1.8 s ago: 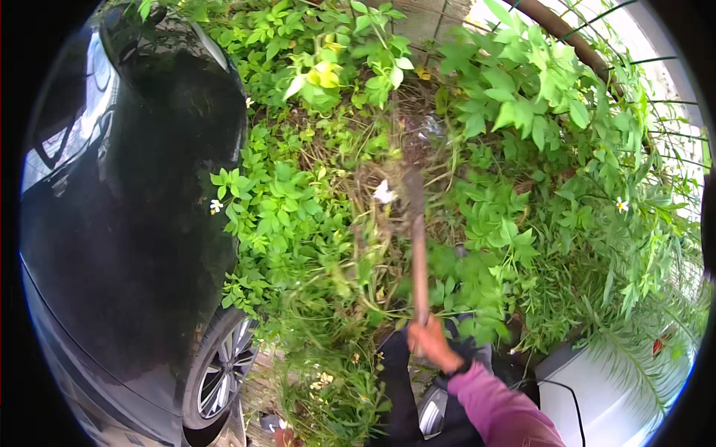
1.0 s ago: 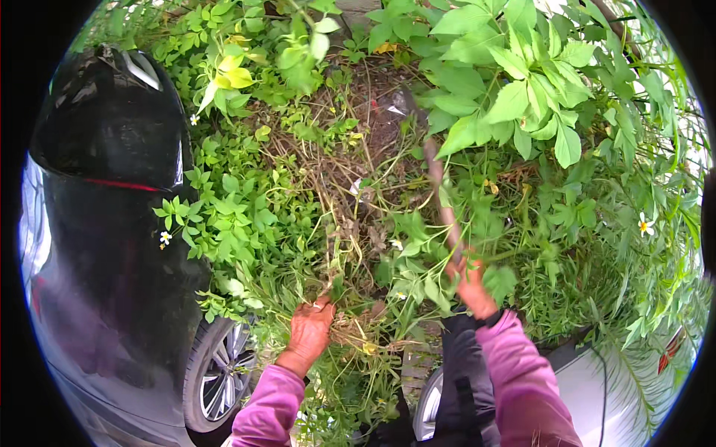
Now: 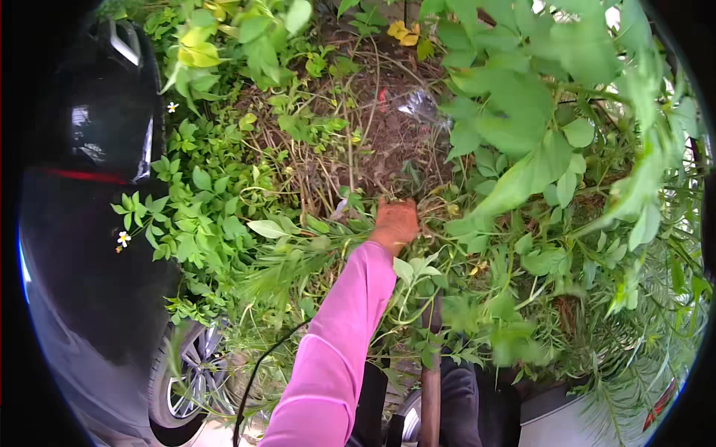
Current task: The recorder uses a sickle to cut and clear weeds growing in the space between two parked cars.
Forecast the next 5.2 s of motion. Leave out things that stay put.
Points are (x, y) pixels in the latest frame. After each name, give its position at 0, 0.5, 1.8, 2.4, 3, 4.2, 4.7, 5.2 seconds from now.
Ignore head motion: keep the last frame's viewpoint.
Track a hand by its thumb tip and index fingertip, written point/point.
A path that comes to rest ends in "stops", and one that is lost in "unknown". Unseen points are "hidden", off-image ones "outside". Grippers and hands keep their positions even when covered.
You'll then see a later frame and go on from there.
sickle with wooden handle: (431, 330) (467, 304) (360, 284) (368, 279) (377, 269) (371, 245) (380, 268) (481, 138)
bunch of leafy weeds: (364, 257) (337, 268) (293, 300) (293, 293) (302, 291) (306, 295) (307, 288) (341, 288)
left hand: (409, 220)/(408, 206) (369, 249)/(367, 247) (288, 299)/(296, 297) (279, 321)/(285, 308) (291, 320)/(290, 315) (297, 316)/(298, 306) (301, 314)/(306, 305) (328, 304)/(331, 301)
right hand: outside/(415, 446) (432, 435)/(435, 426) (378, 385)/(374, 370) (363, 382)/(364, 376) (365, 336)/(364, 330) (353, 344)/(352, 342) (402, 384)/(409, 378) (487, 213)/(493, 203)

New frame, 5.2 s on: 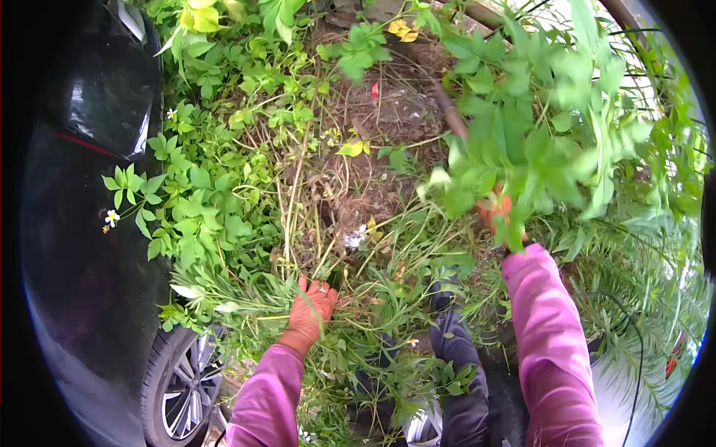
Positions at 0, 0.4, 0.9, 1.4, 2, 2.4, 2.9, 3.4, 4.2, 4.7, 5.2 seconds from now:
sickle with wooden handle: (459, 129) (454, 208) (414, 317) (460, 124) (442, 227) (441, 244) (459, 228) (476, 222) (451, 220) (395, 301) (323, 230)
bunch of leafy weeds: (336, 285) (328, 284) (347, 279) (360, 262) (355, 263) (383, 200) (389, 188) (382, 188) (305, 260) (275, 271) (265, 269)
left hand: (326, 302)/(328, 298) (320, 307)/(326, 297) (366, 256)/(382, 229) (347, 261)/(349, 257) (349, 265)/(353, 248) (401, 162)/(419, 119) (394, 166)/(398, 149) (396, 180)/(390, 169) (297, 311)/(293, 299) (268, 326)/(268, 326) (269, 340)/(265, 336)
right hand: (471, 197)/(475, 188) (453, 301)/(451, 286) (439, 444)/(440, 436) (489, 226)/(498, 214) (440, 341)/(444, 332) (441, 357)/(446, 346) (466, 333)/(466, 325) (466, 334)/(470, 327) (446, 342)/(448, 336) (412, 405)/(416, 395) (352, 316)/(355, 314)

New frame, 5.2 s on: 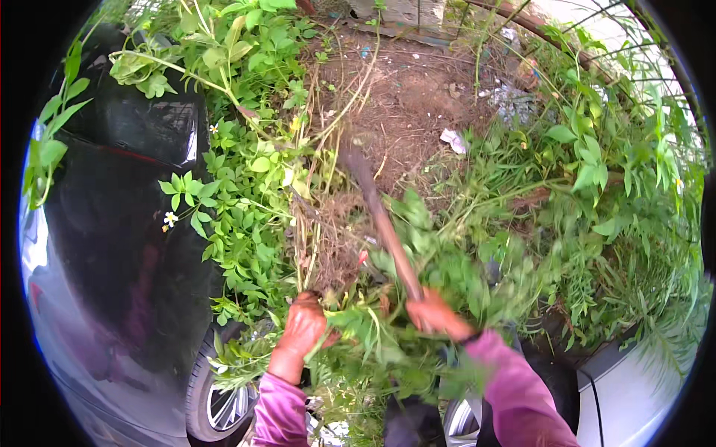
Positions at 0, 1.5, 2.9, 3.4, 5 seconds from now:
sickle with wooden handle: (380, 218) (352, 222) (401, 214) (414, 224) (425, 210)
bunch of leafy weeds: (324, 257) (341, 299) (389, 322) (357, 330) (379, 277)
left hand: (326, 322)/(322, 319) (368, 377)/(361, 376) (403, 412)/(396, 414) (357, 431)/(354, 429) (373, 217)/(341, 178)
right hand: (407, 301)/(410, 298) (423, 321)/(421, 299) (480, 296)/(479, 281) (490, 289)/(481, 290) (486, 285)/(485, 273)

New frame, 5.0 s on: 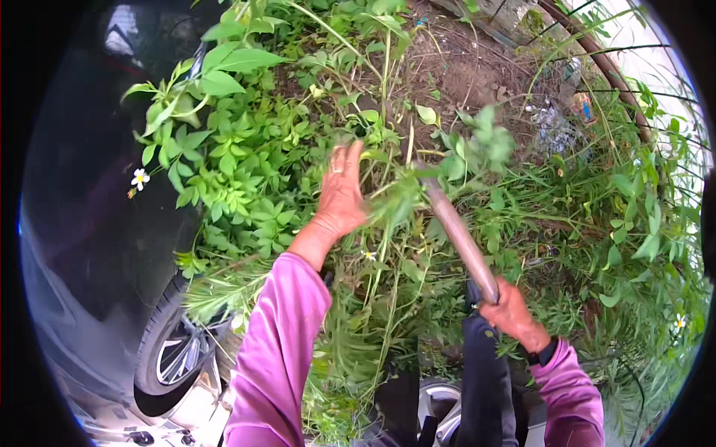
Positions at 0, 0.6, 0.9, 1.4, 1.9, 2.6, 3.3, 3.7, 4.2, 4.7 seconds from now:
sickle with wooden handle: (442, 207) (507, 169) (506, 211) (427, 167) (441, 136) (482, 155) (386, 176) (437, 173) (358, 197) (353, 196)
bunch of leafy weeds: (375, 268) (384, 229) (376, 233) (339, 230) (374, 224) (335, 253) (321, 250) (324, 245) (291, 241) (291, 237)
left hand: (386, 199)/(362, 145) (397, 195)/(381, 175) (380, 197)/(369, 183) (353, 215)/(346, 208) (356, 220)/(351, 220) (302, 228)/(308, 224) (286, 270)/(289, 259) (294, 274)/(306, 264) (266, 281)/(274, 276) (280, 302)/(283, 282)
right hand: (483, 305)/(485, 292) (485, 308)/(492, 297) (513, 340)/(522, 331) (508, 282)/(509, 271) (516, 281)/(517, 265) (481, 300)/(485, 288) (389, 269)/(392, 266) (415, 289)/(417, 280) (352, 278)/(354, 273) (352, 277)/(353, 272)

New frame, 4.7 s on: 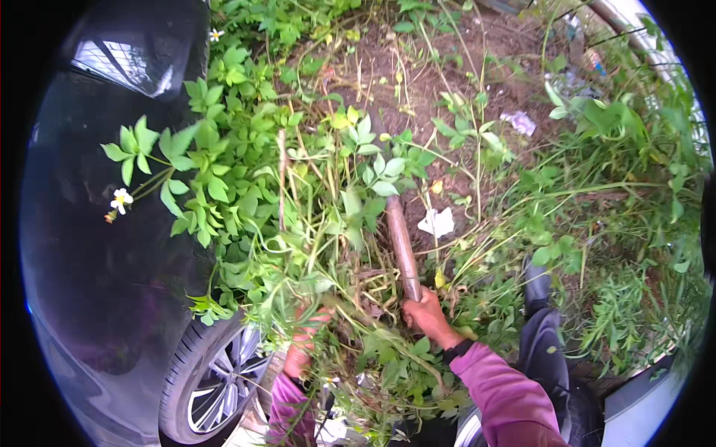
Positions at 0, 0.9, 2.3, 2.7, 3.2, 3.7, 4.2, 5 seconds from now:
sickle with wooden handle: (394, 207) (401, 210) (471, 166) (404, 214) (443, 148) (421, 240) (478, 187) (426, 133)
bunch of leafy weeds: (330, 263) (342, 268) (332, 277) (323, 285) (342, 284) (342, 287) (343, 282) (348, 289)
left hand: (325, 339)/(327, 315) (327, 339)/(338, 328) (329, 354)/(341, 327) (323, 347)/(342, 343) (340, 351)/(351, 341) (335, 369)/(343, 353) (340, 373)/(349, 364) (335, 375)/(346, 365)
right hand: (405, 299)/(406, 293) (404, 303)/(403, 293) (429, 286)/(432, 286) (420, 326)/(420, 312) (426, 269)/(429, 265) (450, 351)/(451, 343) (449, 325)/(450, 321) (406, 230)/(410, 228)

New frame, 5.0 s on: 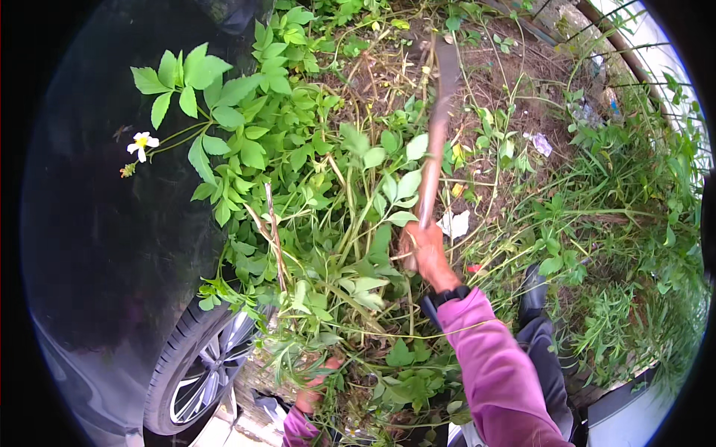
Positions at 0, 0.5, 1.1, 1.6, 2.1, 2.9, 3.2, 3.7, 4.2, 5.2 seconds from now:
sickle with wooden handle: (437, 140) (493, 119) (486, 132) (426, 222) (423, 221) (378, 125) (410, 198) (383, 198) (439, 171) (491, 179)
bunch of leafy weeds: (341, 285) (337, 283) (329, 292) (330, 306) (336, 304) (339, 301) (328, 304) (326, 297) (323, 308) (349, 269)
left hand: (325, 373)/(335, 362) (323, 375)/(332, 370) (321, 384)/(332, 374) (320, 390)/(332, 381) (325, 391)/(338, 386) (326, 390)/(337, 377) (319, 395)/(327, 384) (318, 380)/(326, 369) (306, 419)/(306, 408) (339, 133)/(309, 102)
right hand: (408, 230)/(411, 229) (425, 224)/(428, 218) (423, 221)/(423, 225) (431, 335)/(433, 326) (436, 329)/(436, 321) (398, 238)/(401, 239) (438, 306)/(438, 300) (401, 289)/(402, 283) (401, 279)/(406, 275) (493, 273)/(494, 266)

